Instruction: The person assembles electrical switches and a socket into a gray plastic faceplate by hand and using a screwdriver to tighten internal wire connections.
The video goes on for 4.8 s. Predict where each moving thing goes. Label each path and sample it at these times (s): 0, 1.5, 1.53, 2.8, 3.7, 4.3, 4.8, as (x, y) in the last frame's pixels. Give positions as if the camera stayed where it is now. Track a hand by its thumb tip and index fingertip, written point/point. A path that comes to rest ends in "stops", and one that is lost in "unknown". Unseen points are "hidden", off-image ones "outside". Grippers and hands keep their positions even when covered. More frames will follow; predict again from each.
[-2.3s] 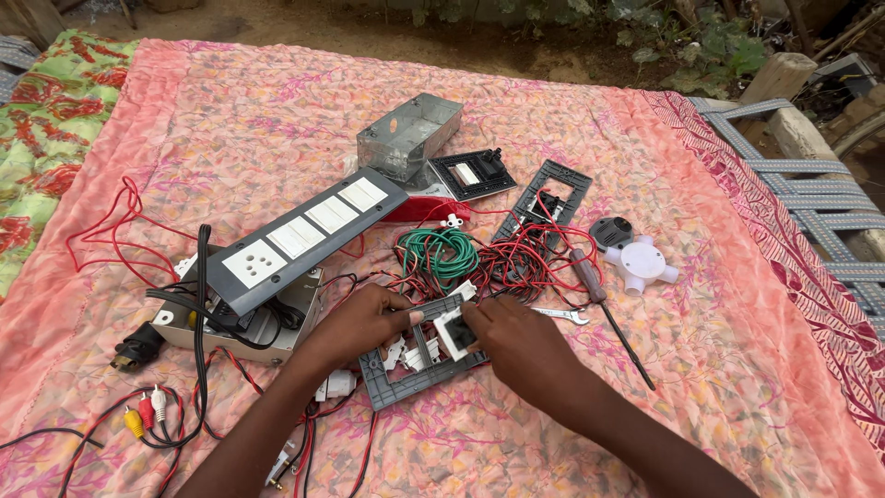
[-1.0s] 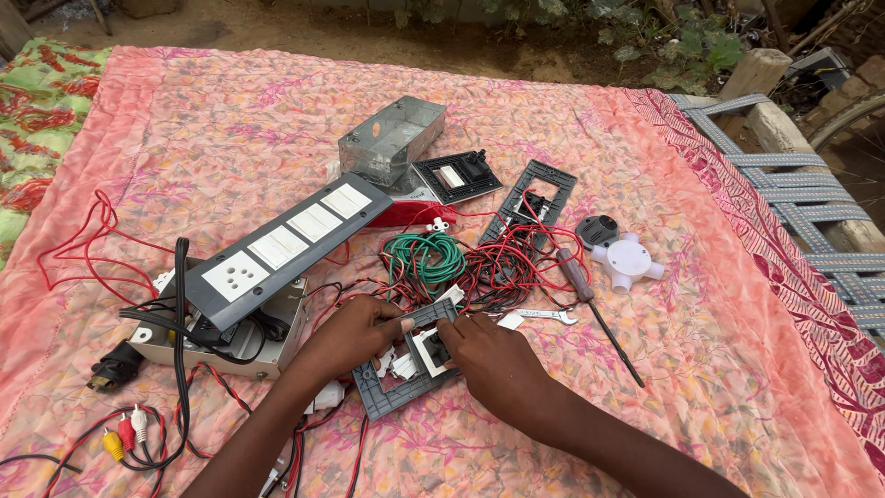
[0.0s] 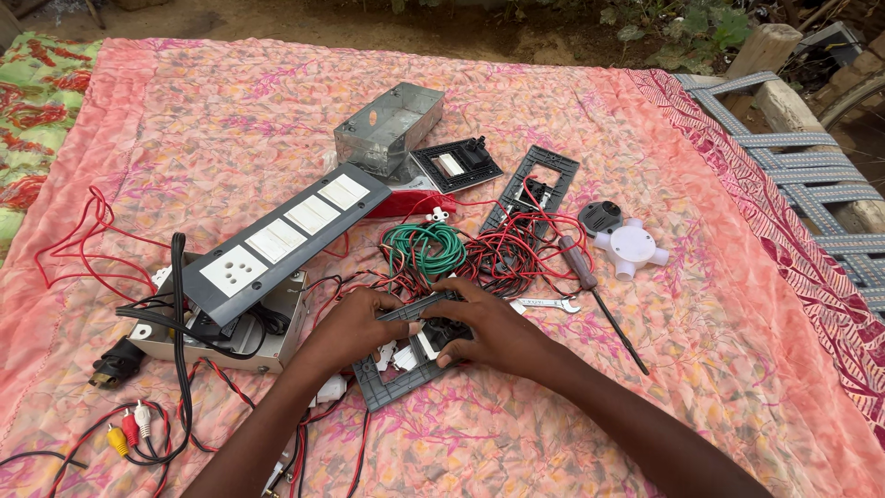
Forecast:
gray plastic faceplate: (411, 350) (421, 331) (425, 331) (431, 324) (413, 328) (424, 316) (328, 248)
white socket module with black back: (440, 336) (437, 327) (439, 326) (446, 317) (411, 309) (436, 391) (444, 405)
left hand: (417, 330)/(410, 331) (414, 340)/(422, 324) (415, 339)/(422, 324) (417, 297)/(438, 296) (378, 274)/(383, 284) (385, 277)/(397, 293) (234, 227)/(267, 236)
right hand: (441, 364)/(425, 316) (448, 362)/(445, 307) (448, 359)/(443, 302) (472, 328)/(436, 261) (424, 325)/(421, 276) (444, 291)/(431, 283) (464, 419)/(426, 407)

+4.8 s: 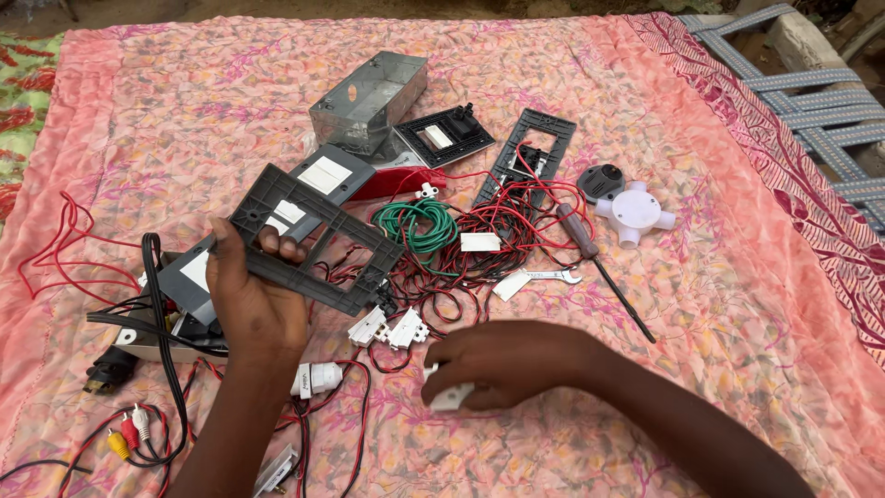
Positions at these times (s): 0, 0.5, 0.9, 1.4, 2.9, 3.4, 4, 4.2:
gray plastic faceplate: (315, 241) (328, 249) (430, 324) (427, 301) (436, 316) (447, 311) (441, 315) (438, 307)
white socket module with black back: (448, 391) (457, 257) hidden hidden hidden hidden hidden hidden
white switch module: (407, 329) (411, 327) (453, 263) (474, 239) (434, 298) (437, 290) (433, 287) (435, 277)
left hand: (213, 226)/(251, 232) (229, 222)/(263, 229) (382, 256)/(411, 263) (372, 251)/(399, 255) (417, 275)/(424, 270) (394, 268)/(435, 282) (440, 300)/(428, 277) (432, 292)/(422, 271)
right hand: (467, 406)/(428, 396) (423, 348)/(390, 321) (475, 268)/(453, 240) (498, 246)/(475, 216) (458, 318)/(445, 290) (465, 297)/(445, 278) (448, 304)/(434, 279) (457, 306)/(450, 221)

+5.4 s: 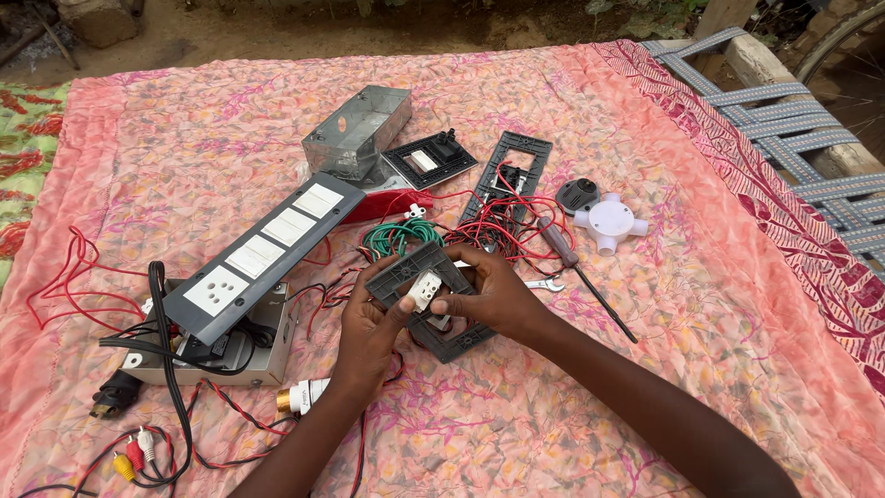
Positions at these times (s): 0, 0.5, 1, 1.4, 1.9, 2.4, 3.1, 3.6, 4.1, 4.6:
gray plastic faceplate: (431, 302) (439, 327) (454, 320) (446, 313) (428, 328) (427, 320) (425, 324) (431, 320) (437, 325) (407, 312)
white switch module: (423, 290) (424, 304) (438, 291) (431, 292) (414, 307) (419, 296) (422, 305) (425, 292) (432, 297) (405, 327)
left hand: (409, 297)/(399, 261) (399, 292)/(428, 301) (435, 310)/(440, 291) (426, 314)/(428, 289) (430, 317)/(426, 302) (405, 306)/(416, 296) (402, 309)/(418, 299) (386, 289)/(422, 294) (397, 295)/(423, 291) (369, 343)/(368, 340)
right hand: (431, 308)/(427, 266) (442, 310)/(428, 292) (460, 296)/(445, 276) (450, 296)/(427, 283) (424, 315)/(408, 301) (446, 286)/(435, 279) (444, 275)/(434, 288) (460, 263)/(441, 277) (454, 265)/(447, 252) (500, 258)/(440, 276)

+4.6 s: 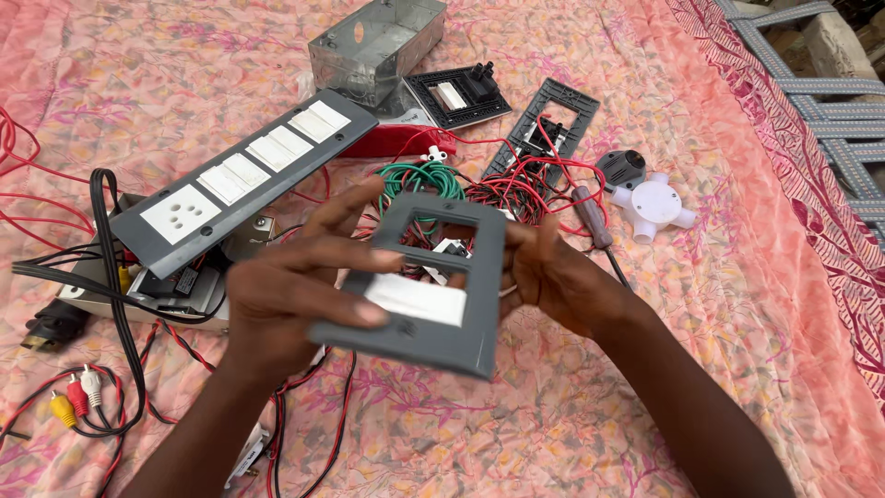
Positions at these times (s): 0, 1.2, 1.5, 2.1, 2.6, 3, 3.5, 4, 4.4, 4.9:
gray plastic faceplate: (422, 281) (359, 183) (382, 205) (351, 181) (384, 202) (382, 195) (391, 202) (386, 219) (387, 213) (395, 210)
white switch module: (416, 299) (327, 211) (349, 227) (320, 197) (374, 233) (365, 230) (369, 237) (353, 252) (352, 237) (360, 234)
white switch module: (316, 289) (316, 289) (317, 324) (363, 261) (407, 200) (378, 209) (385, 216) (380, 241) (380, 228) (389, 222)
left hand: (371, 314)/(373, 313) (301, 192)/(277, 130) (348, 219)/(340, 186) (342, 217)/(305, 157) (377, 237)/(365, 178) (369, 233)/(369, 193) (370, 242)/(383, 219) (382, 242)/(368, 217) (383, 242)/(374, 218) (386, 248)/(338, 201)
right hand: (546, 233)/(461, 239) (386, 380)/(385, 341) (367, 344)/(340, 330) (347, 341)/(296, 335) (406, 217)/(415, 179) (420, 255)/(385, 210) (399, 250)/(400, 195) (388, 266)/(451, 135) (382, 262)/(470, 127) (389, 254)/(475, 127)

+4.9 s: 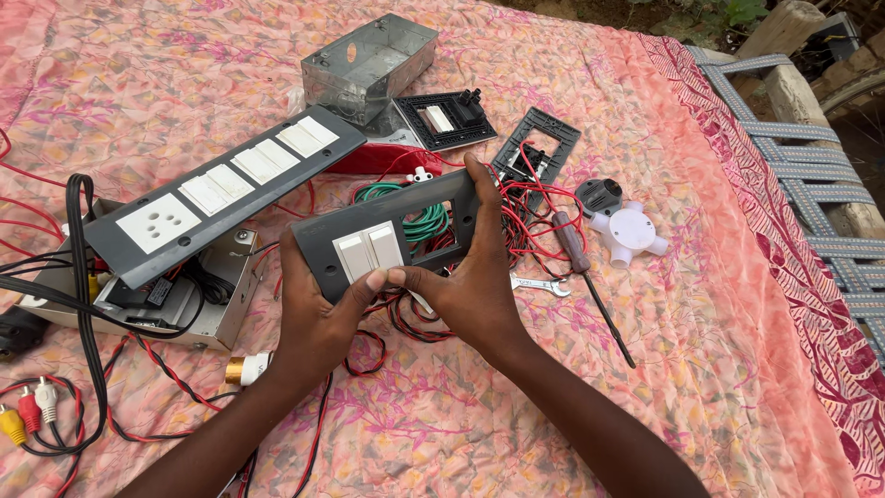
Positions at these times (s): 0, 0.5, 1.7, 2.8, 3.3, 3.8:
gray plastic faceplate: (390, 235) (388, 233) (399, 241) (411, 245) (418, 257) (420, 258)
white switch module: (354, 257) (352, 246) (372, 256) (379, 257) (385, 267) (389, 265)
white switch module: (384, 248) (380, 237) (397, 242) (405, 251) (408, 264) (408, 264)
left hand: (379, 272)/(332, 223) (375, 258)/(324, 212) (383, 266)/(347, 220) (373, 260)/(363, 227) (379, 264)/(372, 229) (389, 266)/(379, 237)
right hand: (383, 278)/(472, 158) (377, 261)/(466, 163) (377, 259)/(436, 190) (388, 273)/(404, 239) (422, 265)/(418, 247) (425, 269)/(411, 240)

